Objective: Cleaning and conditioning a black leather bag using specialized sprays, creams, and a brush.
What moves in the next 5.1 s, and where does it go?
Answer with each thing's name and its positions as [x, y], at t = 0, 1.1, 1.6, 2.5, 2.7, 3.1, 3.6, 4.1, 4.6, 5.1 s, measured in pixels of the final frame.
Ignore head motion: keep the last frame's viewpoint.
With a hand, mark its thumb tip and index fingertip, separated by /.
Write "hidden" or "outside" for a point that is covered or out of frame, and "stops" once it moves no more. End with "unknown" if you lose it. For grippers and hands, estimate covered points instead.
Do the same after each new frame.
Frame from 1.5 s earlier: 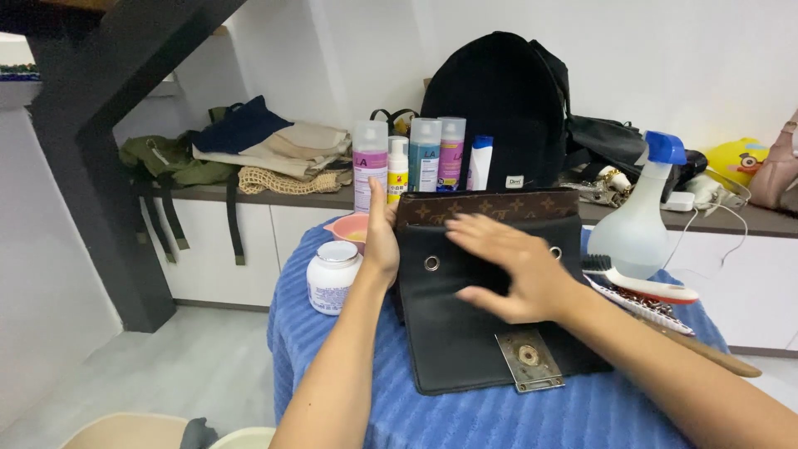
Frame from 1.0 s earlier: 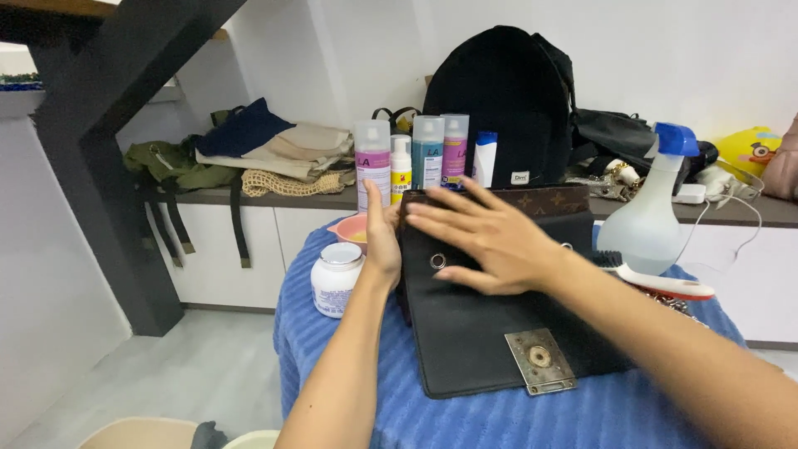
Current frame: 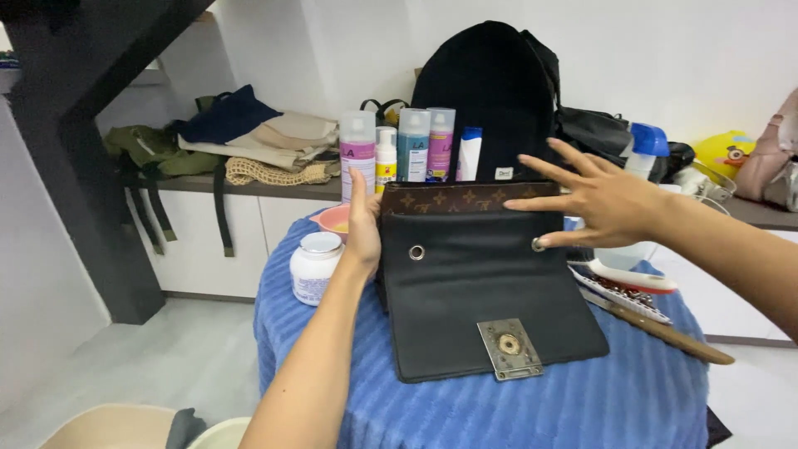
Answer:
black and brown monogram leather handbag: [484, 274] [488, 277] [499, 282] [493, 280] [489, 279] [485, 281] [501, 281] [501, 284] [495, 294] [501, 296]
left hand: [354, 167]/[419, 172] [436, 205]/[424, 216] [476, 227]/[465, 199] [458, 207]/[448, 198] [445, 198]/[442, 201] [426, 193]/[428, 219] [432, 187]/[402, 221] [441, 199]/[444, 208] [447, 240]/[470, 206] [440, 239]/[449, 222]
right hand: [541, 247]/[505, 203] [528, 216]/[556, 176] [591, 188]/[566, 226] [475, 297]/[488, 225] [470, 304]/[471, 234] [497, 279]/[494, 239] [627, 313]/[599, 296] [610, 301]/[616, 272] [526, 270]/[524, 242] [541, 285]/[529, 276]

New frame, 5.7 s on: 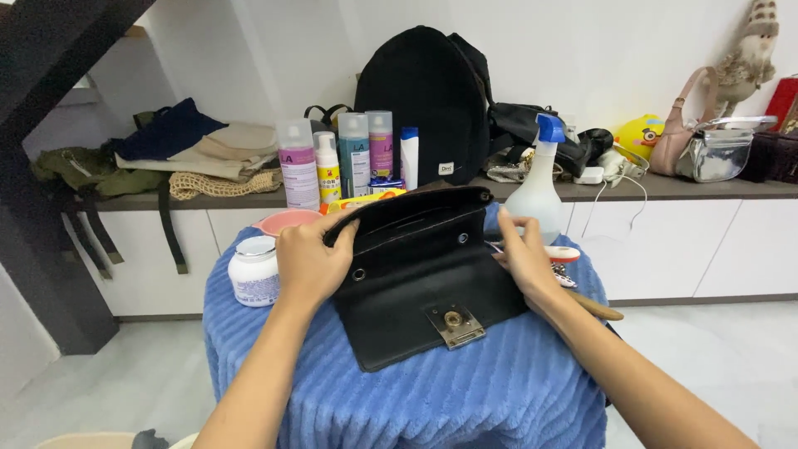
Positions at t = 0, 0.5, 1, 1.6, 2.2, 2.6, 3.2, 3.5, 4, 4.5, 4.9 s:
black and brown monogram leather handbag: [421, 272] [440, 305] [446, 309] [435, 303] [439, 306] [438, 307] [436, 308] [437, 309] [427, 309] stops
white cream jar: [256, 272] [256, 272] [256, 272] [256, 272] [256, 272] [256, 272] [256, 272] [256, 272] [265, 258] [274, 243] [316, 248]
left hand: [353, 226]/[356, 212] [369, 236]/[377, 219] [376, 252]/[385, 237] [375, 256]/[385, 242] [376, 261]/[384, 244] [375, 263]/[386, 247] [377, 268]/[386, 253] [376, 271]/[385, 256] [302, 219]/[243, 189] [309, 263]/[234, 193] [334, 265]/[319, 210]
right hand: [502, 211]/[507, 224] [521, 268]/[524, 245] [428, 290]/[433, 252] [405, 302]/[436, 270] [379, 322]/[408, 284] [398, 323]/[417, 287] [403, 309]/[429, 281] [401, 325]/[411, 290] [470, 255]/[463, 243] [372, 257]/[367, 233] [382, 292]/[349, 254]

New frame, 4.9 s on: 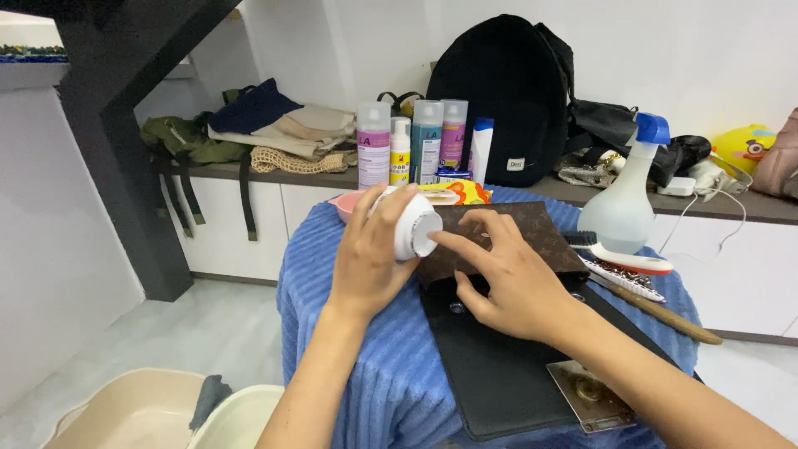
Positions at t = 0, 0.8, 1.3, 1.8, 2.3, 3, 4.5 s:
white cream jar: [409, 226] [419, 228] [414, 225] [409, 226] [413, 228] [420, 234] [384, 229]
left hand: [414, 245]/[415, 189] [425, 240]/[440, 208] [423, 238]/[424, 199] [425, 240]/[400, 190] [431, 244]/[402, 192] [440, 252]/[413, 197] [416, 249]/[361, 184]
right hand: [464, 277]/[436, 236] [421, 314]/[418, 261] [444, 307]/[427, 243] [463, 301]/[432, 240] [468, 269]/[452, 236] [450, 227]/[450, 232] [531, 230]/[544, 266]

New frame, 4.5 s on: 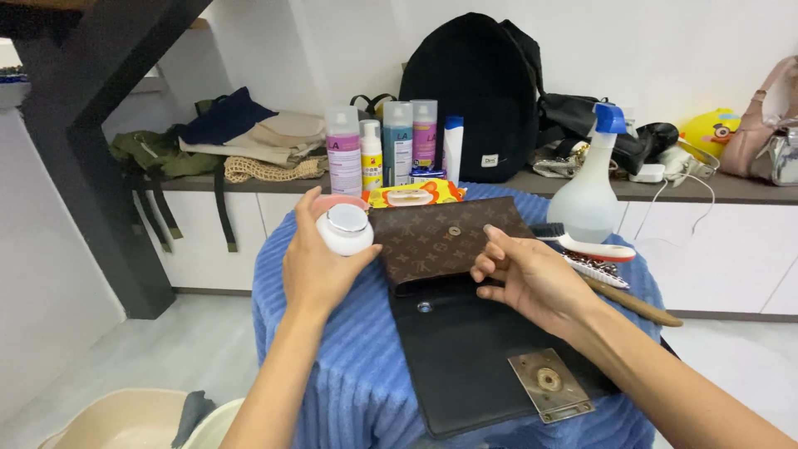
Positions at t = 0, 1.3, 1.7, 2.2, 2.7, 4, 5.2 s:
white cream jar: [344, 232] [335, 256] stops
left hand: [378, 251]/[317, 189] [435, 243]/[443, 230] [429, 222]/[438, 218] [430, 221]/[439, 215] [434, 225]/[442, 216] [430, 232]/[439, 221] [430, 243]/[437, 233]
right hand: [487, 224]/[501, 259] [505, 278]/[508, 258] [489, 280]/[480, 257] [459, 258]/[456, 271] [474, 268]/[468, 273] [440, 308]/[440, 270] [423, 256]/[429, 259]

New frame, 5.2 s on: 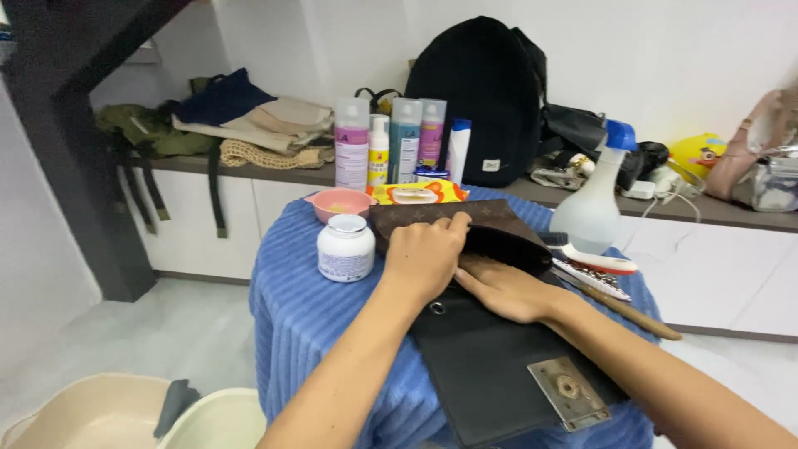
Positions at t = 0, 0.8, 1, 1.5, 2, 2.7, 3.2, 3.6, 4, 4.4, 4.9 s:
left hand: [445, 244]/[453, 234] [448, 231]/[455, 226] [447, 229]/[451, 229] [447, 229]/[448, 241] [447, 228]/[442, 255] [460, 225]/[459, 217] [460, 227]/[458, 221] [459, 228]/[459, 222] [465, 232]/[461, 225] stops
right hand: [443, 257]/[442, 259] [330, 185]/[349, 218] [333, 188]/[343, 227] [339, 177]/[345, 216] [343, 174]/[345, 207] [498, 273]/[485, 239] [446, 299]/[463, 255] [440, 297]/[452, 255] [416, 264]/[429, 263] [449, 259]/[450, 267] [458, 265]/[455, 263]

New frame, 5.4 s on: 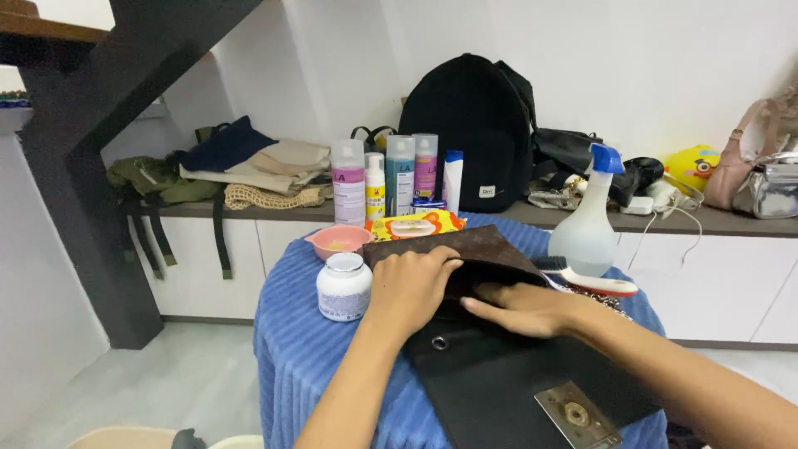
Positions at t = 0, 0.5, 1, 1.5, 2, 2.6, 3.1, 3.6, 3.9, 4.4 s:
black and brown monogram leather handbag: [496, 337] [497, 340] [495, 339] [493, 334] [490, 329] [472, 334] [473, 336] [479, 332] stops
left hand: [454, 257]/[451, 252] [457, 265]/[455, 259] [455, 270]/[454, 264] [452, 263]/[449, 258] [449, 264]/[446, 257] [438, 257]/[433, 258] [436, 256]/[430, 270] [449, 253]/[439, 264] [443, 261]/[443, 258] [440, 253]/[442, 251]
right hand: [454, 295]/[472, 297] [450, 324]/[481, 294] [451, 333]/[480, 296] [449, 324]/[475, 289] [498, 280]/[486, 275] [324, 221]/[340, 269] [323, 219]/[342, 266] [405, 173]/[397, 224] [467, 297]/[460, 299] [427, 311]/[423, 284]

